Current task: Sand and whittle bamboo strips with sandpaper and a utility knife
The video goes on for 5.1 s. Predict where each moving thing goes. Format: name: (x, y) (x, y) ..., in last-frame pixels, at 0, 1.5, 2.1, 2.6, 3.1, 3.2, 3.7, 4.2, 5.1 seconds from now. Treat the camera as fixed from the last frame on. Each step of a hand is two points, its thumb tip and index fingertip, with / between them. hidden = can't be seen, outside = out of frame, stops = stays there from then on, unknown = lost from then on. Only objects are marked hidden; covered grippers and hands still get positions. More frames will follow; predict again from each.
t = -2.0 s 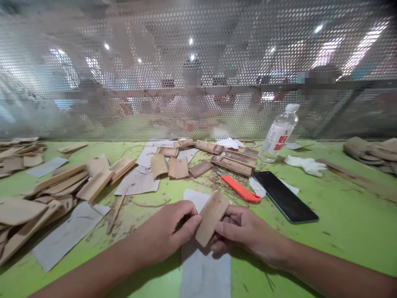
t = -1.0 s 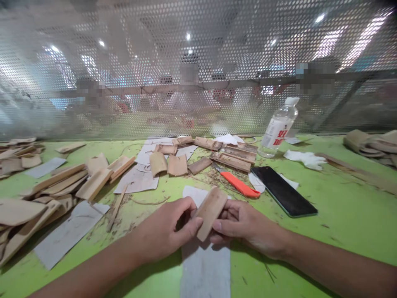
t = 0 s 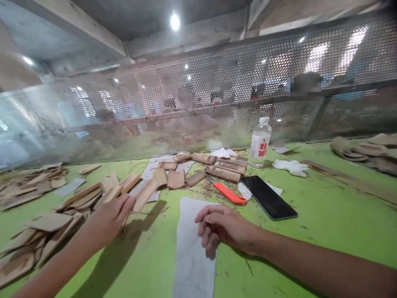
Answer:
light tan bamboo strip: (144, 196) hidden hidden hidden hidden hidden hidden hidden (138, 209)
gray sandpaper sheet: (195, 251) (183, 253) (191, 199) (168, 189) (176, 233) stops
orange utility knife: (228, 192) (228, 192) (228, 192) (228, 192) (228, 192) (228, 192) (222, 183) (211, 190) (206, 191)
dark brown bamboo strip: (195, 178) (195, 178) (195, 178) (195, 178) (195, 178) (197, 177) (200, 175) (184, 199) (187, 199)
left hand: (137, 200)/(131, 212) (185, 218)/(181, 211) (177, 193)/(180, 192) (164, 178)/(168, 179) (197, 181)/(195, 176) (204, 178)/(201, 172) (207, 172)/(204, 168) (191, 188)/(191, 188) unknown
right hand: (203, 219)/(198, 223) (210, 217)/(209, 215) (212, 200)/(211, 201) (221, 190)/(212, 187) (222, 195)/(220, 187) (229, 193)/(220, 185) (239, 194)/(221, 178) (217, 194)/(211, 182) (208, 194)/(210, 195)

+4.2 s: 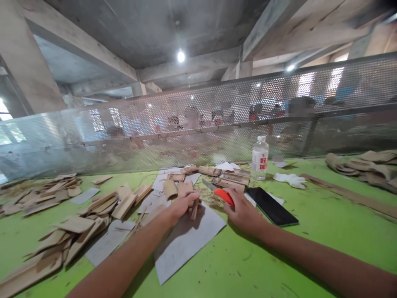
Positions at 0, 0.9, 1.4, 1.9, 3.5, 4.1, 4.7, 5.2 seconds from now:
orange utility knife: (222, 195) (209, 192) (209, 197) (209, 198) hidden (208, 201) stops
right hand: (226, 202)/(220, 191) (217, 203)/(218, 204) (216, 208)/(221, 210) (215, 211)/(221, 213) unknown

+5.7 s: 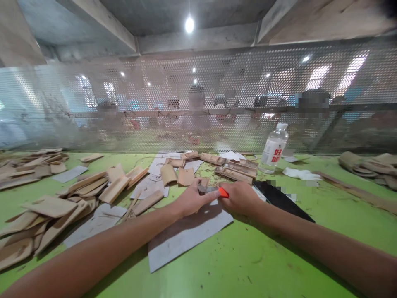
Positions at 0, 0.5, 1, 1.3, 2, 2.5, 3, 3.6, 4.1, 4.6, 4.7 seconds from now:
orange utility knife: (223, 192) (222, 189) (225, 199) (224, 198) (224, 193) (227, 187) (222, 202) (223, 188) (216, 204) (219, 194) (219, 193)
dark brown bamboo strip: (203, 191) (202, 189) (205, 194) (203, 192) (202, 191) (199, 196) (203, 193) (197, 199) (195, 197) stops
left hand: (221, 194)/(206, 183) (217, 186)/(206, 184) (223, 201)/(210, 191) (222, 198)/(209, 193) (217, 188)/(207, 191) (202, 173)/(204, 191) (209, 175)/(202, 181) (204, 175)/(205, 185) (197, 176)/(199, 181) (196, 175)/(199, 179) (195, 175)/(198, 178)
right hand: (221, 194)/(225, 197) (222, 191)/(223, 192) (223, 200)/(227, 203) (222, 198)/(225, 198) (224, 194)/(224, 191) (223, 192)/(224, 193) (219, 203)/(219, 200) (217, 188)/(221, 194) (210, 204)/(216, 208) (213, 194)/(215, 196) (211, 198)/(214, 200)

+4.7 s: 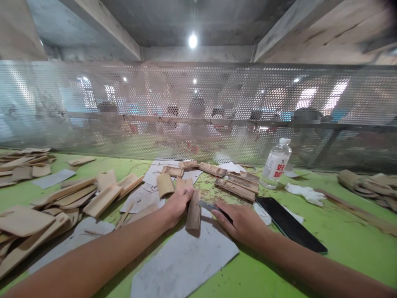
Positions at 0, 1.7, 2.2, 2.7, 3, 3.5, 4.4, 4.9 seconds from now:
orange utility knife: (220, 210) (217, 229) (221, 217) (222, 216) (220, 232) (220, 220) (217, 220) (217, 223)
left hand: (195, 187)/(197, 191) (196, 187)/(198, 195) (193, 186)/(197, 195) (201, 184)/(205, 198) (197, 185)/(203, 198) (195, 188)/(202, 195) (197, 184)/(197, 200) (202, 188)/(197, 204)
right hand: (213, 216)/(214, 218) (210, 232)/(215, 233) (214, 221)/(219, 225) (214, 219)/(216, 217) (210, 240)/(216, 237) (213, 223)/(215, 223) (209, 225)/(216, 225) (210, 228)/(219, 233)

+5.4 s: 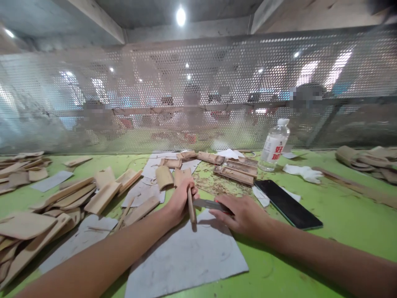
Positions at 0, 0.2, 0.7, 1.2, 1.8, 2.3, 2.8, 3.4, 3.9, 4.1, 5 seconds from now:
orange utility knife: (218, 206) (216, 204) (211, 225) (212, 230) (216, 223) (213, 235) (217, 221) (216, 221) (215, 228) (214, 228) (215, 231)
dark brown bamboo strip: (191, 204) (193, 205) (193, 206) (194, 207) (195, 208) (198, 210) stops
left hand: (194, 175)/(198, 184) (195, 173)/(193, 188) (197, 173)/(194, 188) (197, 173)/(194, 188) (200, 173)/(196, 191) (203, 175)/(199, 192) stops
right hand: (212, 212)/(219, 211) (208, 210)/(216, 211) (205, 234)/(215, 230) (205, 234)/(217, 231) (209, 229)/(214, 223) (209, 233)/(204, 232) (208, 223)/(205, 221) (210, 224)/(205, 226) (208, 229)/(205, 226) (210, 228)/(208, 230) (211, 231)/(203, 230)

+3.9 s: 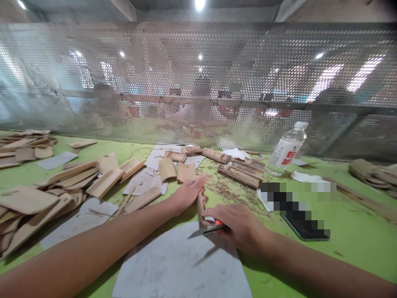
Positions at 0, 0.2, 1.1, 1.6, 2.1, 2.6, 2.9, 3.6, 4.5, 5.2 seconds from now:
orange utility knife: (216, 226) (215, 226) (217, 230) (222, 203) (216, 207) (219, 210) (221, 210) (217, 205) (214, 205) (210, 211)
dark brown bamboo strip: (201, 208) (201, 208) (201, 209) (199, 205) (198, 205) (199, 207) (198, 205) (197, 204) (197, 202) (194, 204)
right hand: (209, 226)/(206, 223) (211, 226)/(208, 227) (212, 230)/(204, 227) (219, 208)/(224, 211) (211, 208)/(214, 214) (213, 215)/(220, 221) (213, 214)/(223, 220) (209, 208)/(220, 216) (206, 206)/(208, 206) (201, 211)/(205, 206)

